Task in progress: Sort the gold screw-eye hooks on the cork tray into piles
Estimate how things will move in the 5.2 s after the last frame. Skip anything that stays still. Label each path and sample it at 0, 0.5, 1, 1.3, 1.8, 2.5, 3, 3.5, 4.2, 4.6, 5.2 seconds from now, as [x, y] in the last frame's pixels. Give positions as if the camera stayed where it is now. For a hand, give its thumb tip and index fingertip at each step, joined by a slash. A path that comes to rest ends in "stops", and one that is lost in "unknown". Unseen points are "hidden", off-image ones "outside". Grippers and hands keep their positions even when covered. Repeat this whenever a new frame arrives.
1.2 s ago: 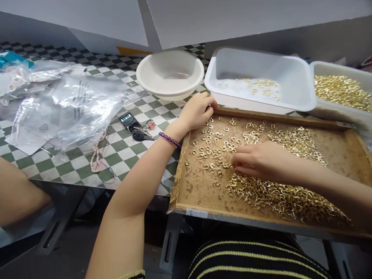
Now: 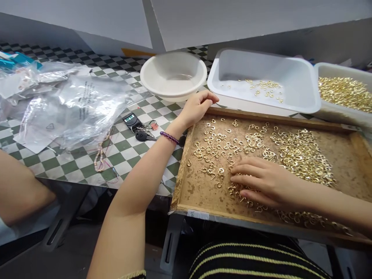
small bunch of gold screw-eye hooks: [214, 148] [214, 148] [214, 148] [214, 148] [214, 148] [214, 148] [204, 140] [204, 140] [202, 139] [204, 133] [209, 129]
left hand: [207, 103]/[217, 103] [207, 103]/[216, 103] [208, 103]/[215, 104] [208, 104]/[216, 105] [208, 104]/[217, 105] [208, 104]/[216, 105] [208, 105]/[217, 107] [209, 106]/[218, 108] [209, 106]/[219, 108] [209, 106]/[219, 107] [203, 98]/[213, 94]
right hand: [239, 192]/[228, 181] [271, 127]/[262, 127] [265, 130]/[255, 131] [248, 123]/[235, 121] [252, 123]/[251, 124] [226, 147]/[228, 147] [205, 160]/[199, 167] [219, 144]/[213, 146] [217, 177]/[202, 142] [208, 174]/[190, 144] [240, 163]/[231, 163]

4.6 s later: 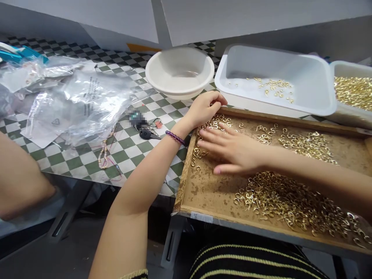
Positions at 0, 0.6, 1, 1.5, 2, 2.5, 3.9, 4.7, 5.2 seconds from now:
left hand: [215, 105]/[226, 106] [210, 96]/[219, 93] [210, 97]/[219, 95] [210, 98]/[217, 96] [211, 102]/[219, 102] [213, 104]/[220, 105] [215, 106]/[221, 107] stops
right hand: [213, 176]/[194, 144] [248, 166]/[237, 165] [234, 129]/[225, 122] [209, 153]/[207, 124] [272, 134]/[257, 124] [274, 128]/[263, 127] [260, 136]/[254, 144] [263, 140]/[259, 142] [256, 146]/[255, 149]

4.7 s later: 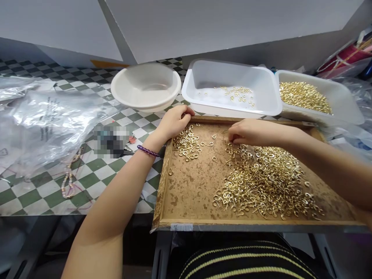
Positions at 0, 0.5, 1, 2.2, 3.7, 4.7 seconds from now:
right hand: [234, 141]/[232, 143] [227, 148]/[228, 151] [208, 161]/[215, 165] [222, 161]/[225, 163] [211, 169]/[209, 168] [217, 175]/[219, 176]

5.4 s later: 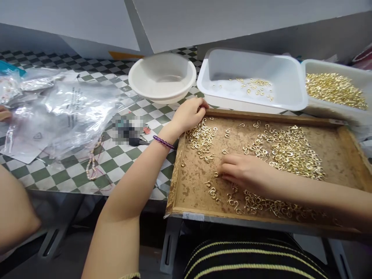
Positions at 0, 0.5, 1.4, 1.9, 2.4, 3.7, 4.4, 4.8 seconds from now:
right hand: [221, 176]/[220, 176] [231, 175]/[228, 171] [218, 180]/[212, 178] [265, 119]/[262, 103] [239, 175]/[240, 178] [215, 191]/[215, 188] [224, 191]/[225, 190] unknown

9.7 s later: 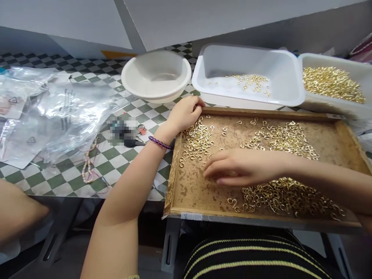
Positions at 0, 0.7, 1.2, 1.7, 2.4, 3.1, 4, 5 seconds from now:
right hand: [220, 180]/[212, 181] [228, 167]/[229, 169] [229, 166]/[226, 167] [229, 147]/[219, 146] [260, 90]/[255, 90] [242, 126]/[237, 129] [239, 149]/[237, 151] [269, 127]/[257, 124]

